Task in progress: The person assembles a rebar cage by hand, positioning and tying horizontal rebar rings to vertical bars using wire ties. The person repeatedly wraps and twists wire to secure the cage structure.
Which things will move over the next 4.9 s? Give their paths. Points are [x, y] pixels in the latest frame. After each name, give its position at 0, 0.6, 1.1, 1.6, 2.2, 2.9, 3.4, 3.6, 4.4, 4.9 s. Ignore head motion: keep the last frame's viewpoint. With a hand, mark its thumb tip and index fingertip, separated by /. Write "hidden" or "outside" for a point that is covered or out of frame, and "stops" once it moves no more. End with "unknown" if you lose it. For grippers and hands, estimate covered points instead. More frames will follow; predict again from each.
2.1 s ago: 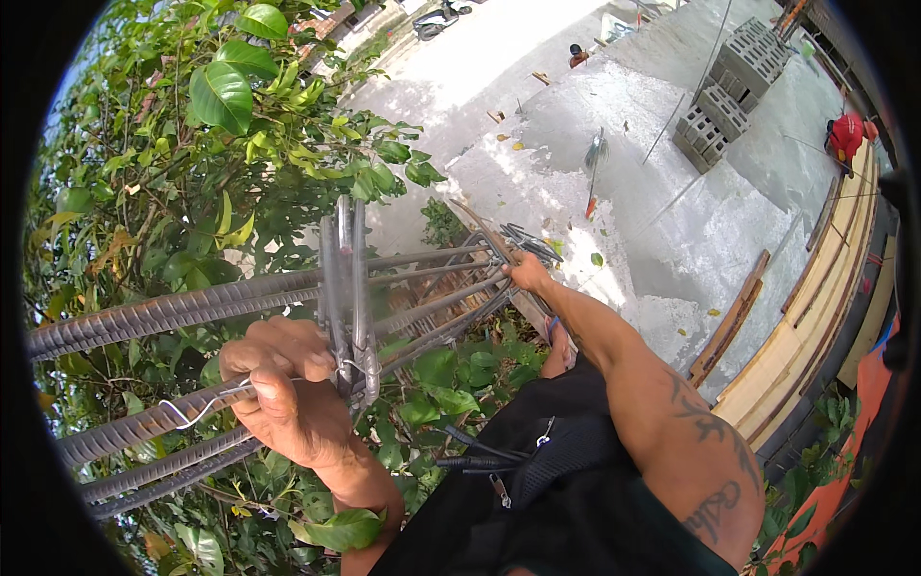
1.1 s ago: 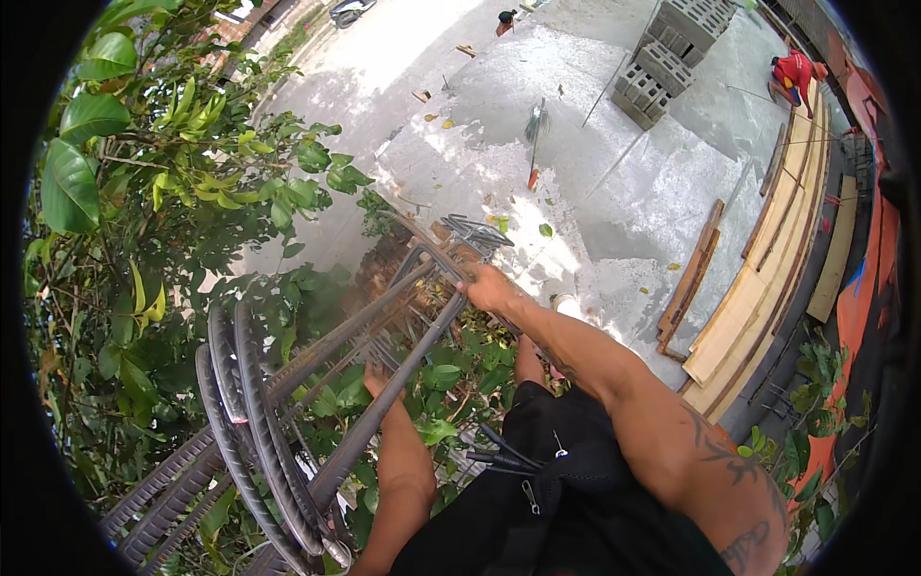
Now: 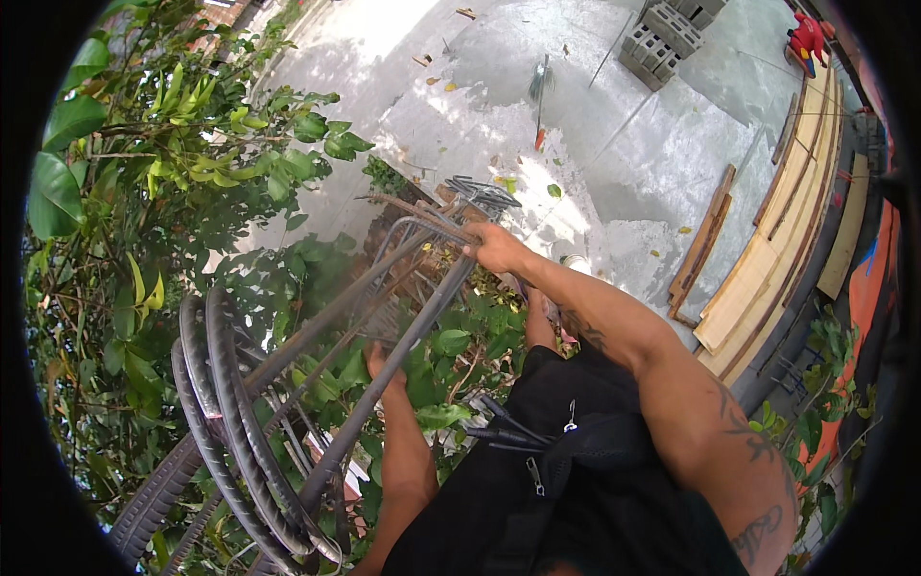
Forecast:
rusty rebar tying hook with loop handle: [452, 230] [451, 223] [451, 220] [424, 228] [340, 274] hidden hidden hidden hidden hidden
bundle of rectangular rebar rings: [262, 418] [278, 407] [399, 301] [373, 327] [295, 408] [170, 541] [170, 552] [181, 538] outside hidden
left hand: [373, 341]/[379, 336] [347, 344]/[368, 343] [334, 369]/[360, 366] [310, 400]/[331, 401] [255, 471]/[266, 455] [188, 565]/[188, 551] [248, 533]/[250, 518] [260, 508]/[264, 494] unknown
right hand: [464, 249]/[462, 230] [465, 243]/[462, 227] [460, 256]/[460, 247] [442, 279]/[434, 257] [358, 352]/[365, 335] unknown

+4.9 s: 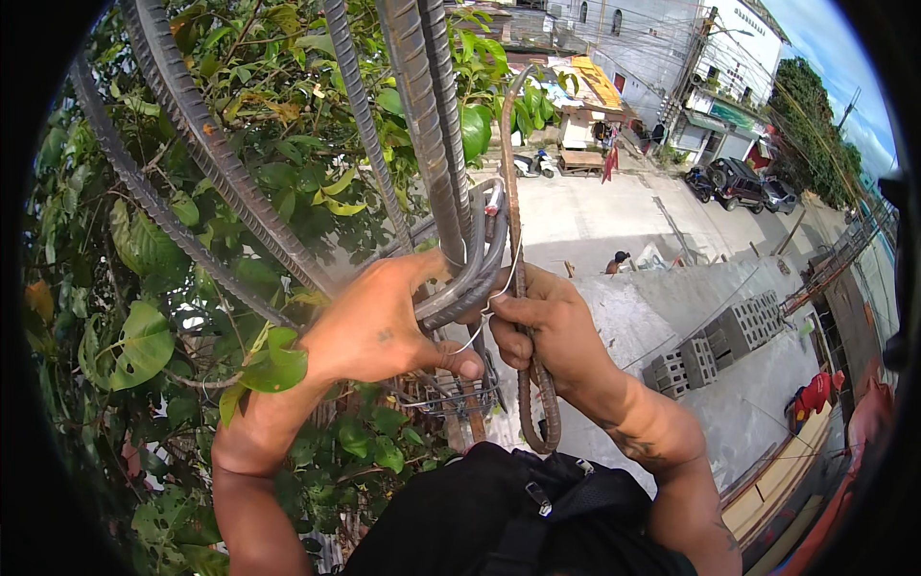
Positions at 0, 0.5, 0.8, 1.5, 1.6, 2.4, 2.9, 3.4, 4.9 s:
rusty rebar tying hook with loop handle: [520, 281] [523, 257] [533, 258] [569, 249] [580, 230] [513, 44] [512, 167] [503, 128] [628, 345]
bundle of rectangular rebar rings: [446, 266] [474, 256] [491, 242] [483, 238] [486, 236] [471, 258] [468, 263] [455, 251] [478, 270]
thin silver tie wire: [485, 317] [496, 281] [507, 269] [488, 264] [490, 251] [458, 220] [442, 190] [444, 147] [433, 175]
left hand: [474, 375]/[458, 286] [509, 335]/[486, 269] [513, 297]/[473, 268] [509, 294]/[473, 265] [515, 297]/[479, 259] [510, 243]/[473, 265] [492, 227]/[464, 251] [486, 230]/[470, 232] [467, 206]/[455, 232]
right hand: [489, 293]/[480, 293] [503, 283]/[493, 297] [516, 286]/[530, 307] [535, 241]/[532, 248] [542, 229]/[546, 226] [427, 62]/[444, 29] [422, 94]/[431, 62] [434, 123]/[432, 111] [652, 333]/[592, 337]

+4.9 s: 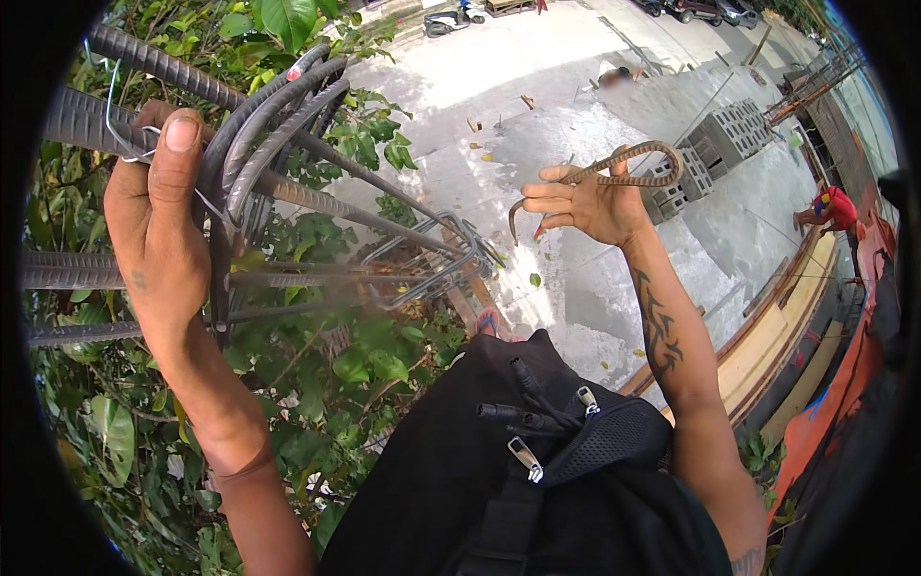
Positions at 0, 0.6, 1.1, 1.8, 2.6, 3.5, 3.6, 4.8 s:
rusty rebar tying hook with loop handle: [593, 174] [527, 235] [503, 256] [476, 226] [454, 220] [355, 200] [352, 195] [339, 214]
bundle of rectangular rebar rings: [259, 173] [266, 143] [246, 145] [227, 161] [227, 163] [254, 158] [247, 159] [236, 187]
thin silver tie wire: [118, 122] [109, 115] [154, 241] [144, 250] [133, 260] [135, 92] [140, 84] [188, 70]
left hand: [178, 113]/[209, 144] [171, 109]/[200, 132] [115, 146]/[146, 148] [144, 162]/[148, 162] [148, 177]/[111, 167] [183, 131]/[204, 159] [176, 140]/[201, 166] [286, 247]/[247, 193]
right hand: [622, 153]/[542, 174] [542, 218]/[511, 245] [507, 259]/[512, 258] [471, 228]/[472, 233] [445, 225]/[456, 228] [314, 126]/[315, 157] [305, 120]/[301, 153] [291, 114]/[286, 138]

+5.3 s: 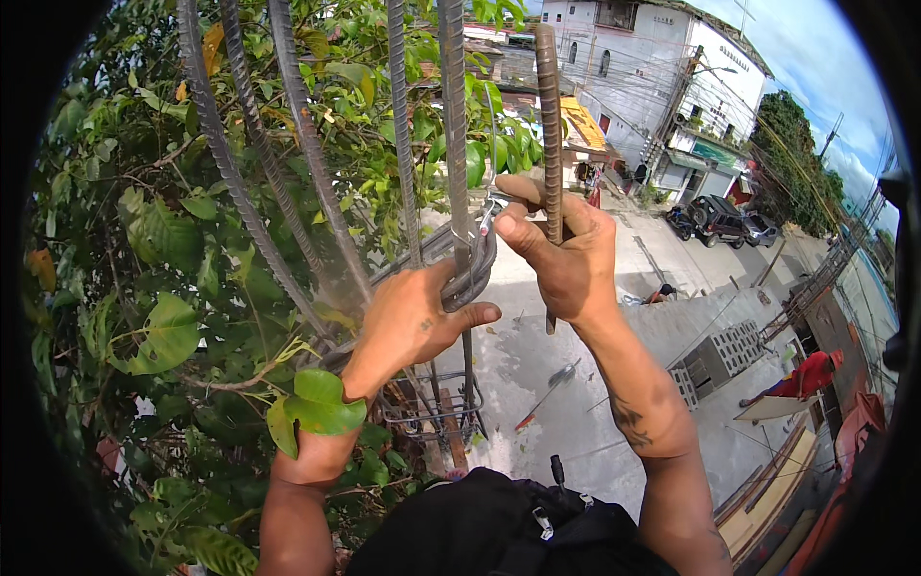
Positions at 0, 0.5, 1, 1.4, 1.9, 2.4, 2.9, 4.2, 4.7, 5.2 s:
rusty rebar tying hook with loop handle: [554, 187] [596, 255] [514, 319] [584, 298] [506, 323] [497, 334] [488, 335] [463, 292] [468, 291] [496, 322]
bundle of rectangular rebar rings: [453, 271] [459, 269] [466, 266] [480, 269] [487, 271] [479, 269] [475, 268] [471, 279] stops
thin silver tie wire: [491, 202] [532, 272] [470, 301] [507, 293] [475, 312] [468, 316] hidden hidden [450, 369] [466, 326]
left hand: [499, 316]/[455, 285] [485, 320]/[467, 270] [471, 314]/[452, 290] [491, 313]/[469, 297] [491, 314]/[476, 301] [494, 311]/[468, 299] [483, 302]/[457, 293] [483, 299]/[469, 254] [475, 300]/[462, 286] [477, 310]/[459, 298]
right hand: [498, 223]/[505, 192] [561, 247]/[557, 237] [496, 286]/[501, 284] [543, 290]/[558, 277] [488, 323]/[490, 316] [475, 336]/[477, 313] [447, 329]/[461, 340] [450, 316]/[462, 294] [432, 338]/[454, 337] [464, 345]/[482, 328]

